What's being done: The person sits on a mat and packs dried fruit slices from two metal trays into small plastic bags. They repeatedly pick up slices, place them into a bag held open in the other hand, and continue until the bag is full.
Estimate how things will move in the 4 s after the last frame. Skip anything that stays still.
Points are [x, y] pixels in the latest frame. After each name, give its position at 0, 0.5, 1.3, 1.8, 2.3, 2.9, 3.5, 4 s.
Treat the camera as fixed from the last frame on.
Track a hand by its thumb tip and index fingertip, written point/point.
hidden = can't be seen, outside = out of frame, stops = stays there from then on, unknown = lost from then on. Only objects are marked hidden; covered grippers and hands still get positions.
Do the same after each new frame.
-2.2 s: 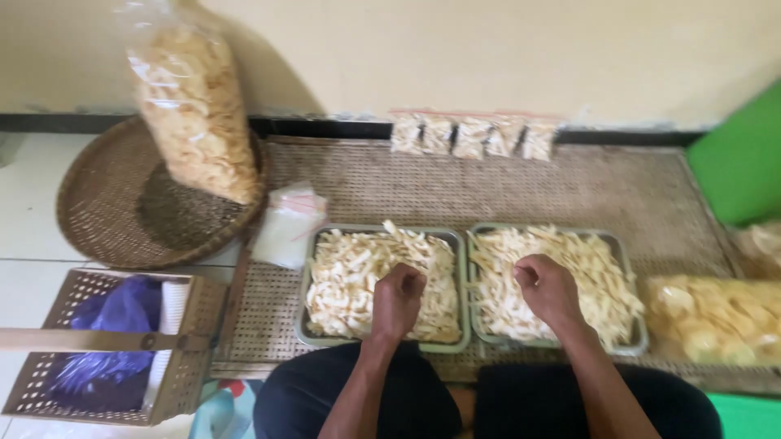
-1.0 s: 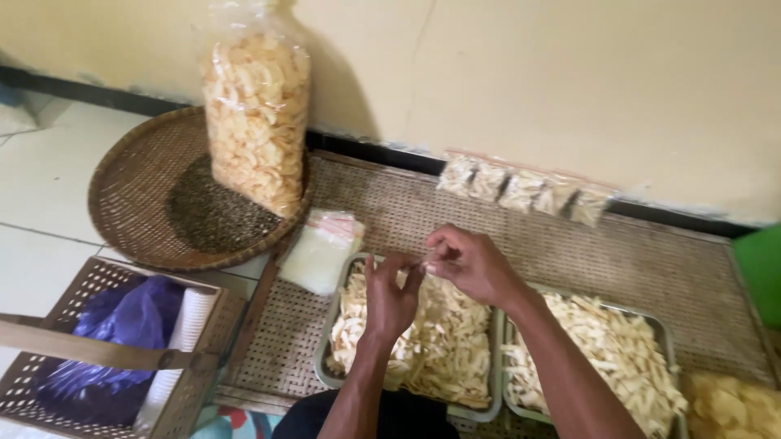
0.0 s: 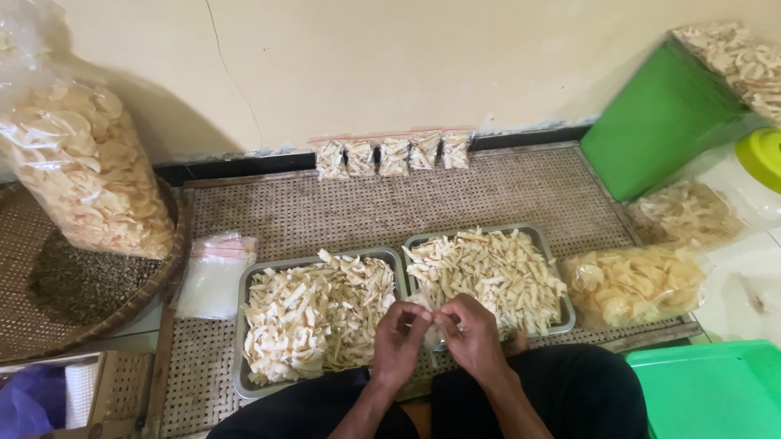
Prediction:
small clear zip bag: [427, 317] [405, 311] [394, 307] [406, 307] [401, 274] [415, 253] [414, 278] [402, 290]
left hand: [429, 314]/[428, 316] [417, 310]/[426, 309] [416, 315]/[415, 319] [422, 321]/[420, 325] [413, 289]/[411, 297] [432, 282]/[408, 233] [437, 307]/[421, 248] [429, 319]/[405, 265]
right hand: [437, 314]/[444, 324] [417, 326]/[422, 316] [412, 324]/[415, 328] [419, 331]/[423, 330] [427, 289]/[423, 294] [445, 255]/[437, 262] [429, 283]/[415, 278] [409, 292]/[394, 294]

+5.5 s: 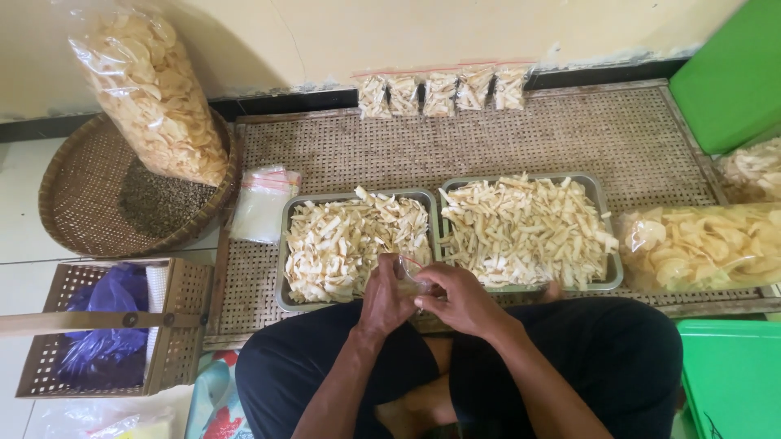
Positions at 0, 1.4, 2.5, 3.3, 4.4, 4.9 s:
small clear zip bag: [411, 278] [431, 239] [424, 234] [403, 227] stops
pinch of pale dried slices: hidden hidden hidden hidden [436, 199] [403, 218]
left hand: [424, 293]/[402, 271] [420, 242]/[423, 240] [432, 244]/[416, 233] [424, 241]/[401, 209] stops
right hand: [416, 301]/[413, 283] [442, 243]/[442, 247] [446, 237]/[446, 237] [484, 215]/[489, 199] [449, 208]/[437, 188] [417, 219]/[411, 220]

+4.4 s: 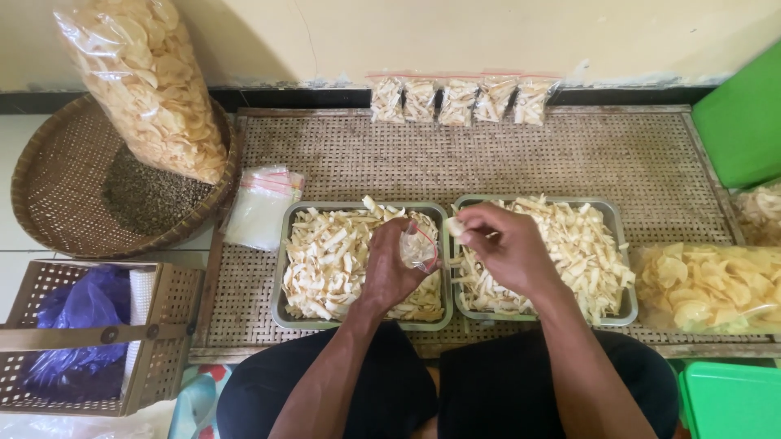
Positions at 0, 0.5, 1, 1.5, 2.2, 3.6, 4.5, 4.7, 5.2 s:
small clear zip bag: [417, 248] [416, 250] [415, 243] [411, 244] [413, 244] [422, 230] [426, 236] [427, 237] [433, 246]
pinch of pale dried slices: [455, 227] [417, 243] hidden hidden hidden hidden hidden hidden hidden
pinch of pale dried slices: hidden hidden hidden hidden hidden hidden [508, 217] [511, 207] [445, 237]
left hand: [439, 266]/[413, 231] [438, 263]/[416, 226] [434, 256]/[412, 229] [433, 252]/[406, 228] [436, 256]/[406, 229] [443, 243]/[415, 210] [448, 249]/[422, 212] [443, 249]/[422, 216] [445, 257]/[434, 228]
right hand: [469, 237]/[457, 215] [432, 246]/[425, 245] [482, 252]/[482, 254] [463, 325]/[466, 333] [478, 313]/[473, 316] [492, 237]/[486, 217] [510, 229]/[507, 225] [515, 224]/[512, 219] [457, 245]/[447, 237]

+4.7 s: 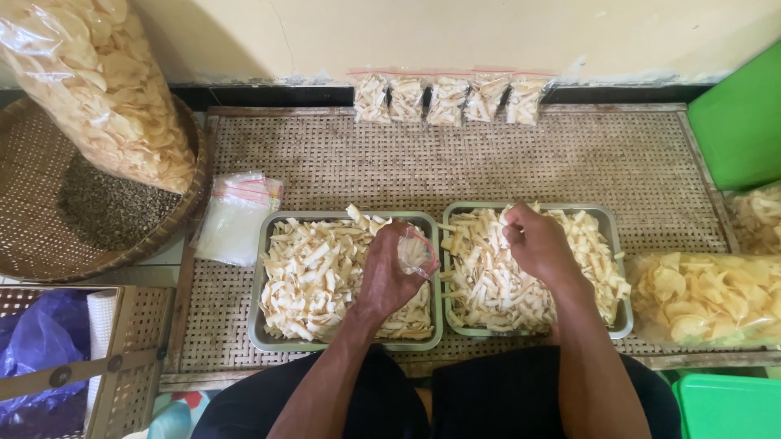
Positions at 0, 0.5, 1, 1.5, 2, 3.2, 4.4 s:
pinch of pale dried slices: [504, 217] [434, 255] [428, 266] hidden hidden hidden hidden
left hand: [432, 264]/[410, 229] [435, 271]/[423, 242] [436, 276]/[423, 247] [435, 252]/[403, 229] [434, 252]/[403, 230] [439, 276]/[425, 245] [441, 260]/[409, 233]
right hand: [508, 235]/[505, 229] [447, 264]/[437, 255] [442, 269]/[430, 250] [472, 258]/[472, 238] [477, 258]/[471, 246] [451, 254]/[451, 234] [457, 284]/[455, 278]

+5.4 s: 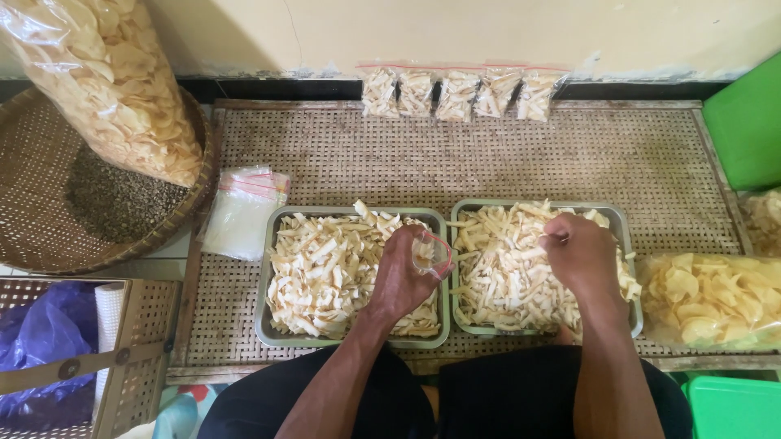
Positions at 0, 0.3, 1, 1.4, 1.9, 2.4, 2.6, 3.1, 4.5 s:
small clear zip bag: [430, 255] [434, 256] [427, 255] [414, 267] [400, 245] [399, 247] [401, 245] [399, 245] [429, 262]
pinch of pale dried slices: [545, 237] [521, 235] [432, 254] hidden hidden hidden hidden hidden hidden
pinch of pale dried slices: hidden hidden hidden hidden hidden hidden hidden [480, 254] [442, 261]
left hand: [450, 266]/[426, 234] [450, 269]/[428, 234] [453, 276]/[436, 241] [393, 241]/[410, 218] [432, 252]/[408, 233] [433, 251]/[403, 231] [434, 251]/[405, 235] [434, 248]/[406, 235] [449, 272]/[432, 246]
right hand: [543, 242]/[540, 236] [536, 225]/[535, 215] [446, 256]/[438, 242] [481, 228]/[482, 220] [476, 234]/[480, 226] [473, 243]/[476, 227] [465, 267]/[461, 237] [485, 266]/[477, 253] [456, 277]/[451, 279]

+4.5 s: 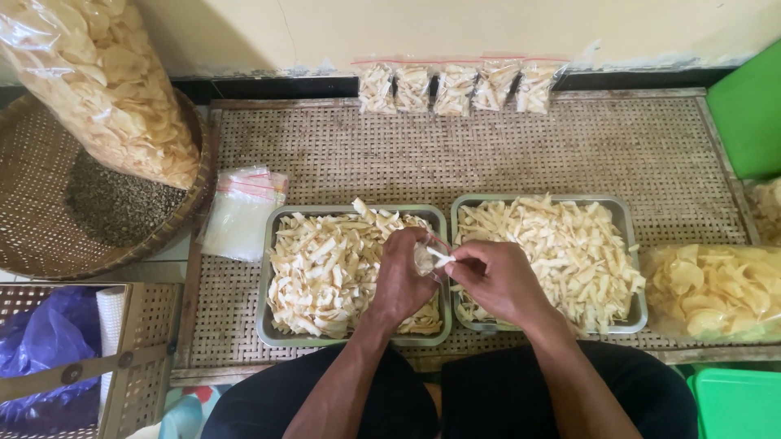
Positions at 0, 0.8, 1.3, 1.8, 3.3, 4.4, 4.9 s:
small clear zip bag: [428, 259] [412, 242] [415, 243] [423, 249] [436, 260] [435, 254] [422, 248]
pinch of pale dried slices: hidden hidden [492, 229] [511, 208] [441, 262] hidden hidden
left hand: [448, 268]/[431, 242] [440, 250]/[413, 232] [440, 252]/[416, 234] [444, 259]/[424, 237] [460, 282]/[444, 249] [451, 283]/[460, 247] [470, 265]/[408, 212]
right hand: [455, 274]/[449, 275] [467, 246]/[454, 232] [493, 238]/[486, 229] [516, 212]/[524, 198] [474, 266]/[434, 265] [458, 255]/[461, 261] [432, 258]/[432, 260]

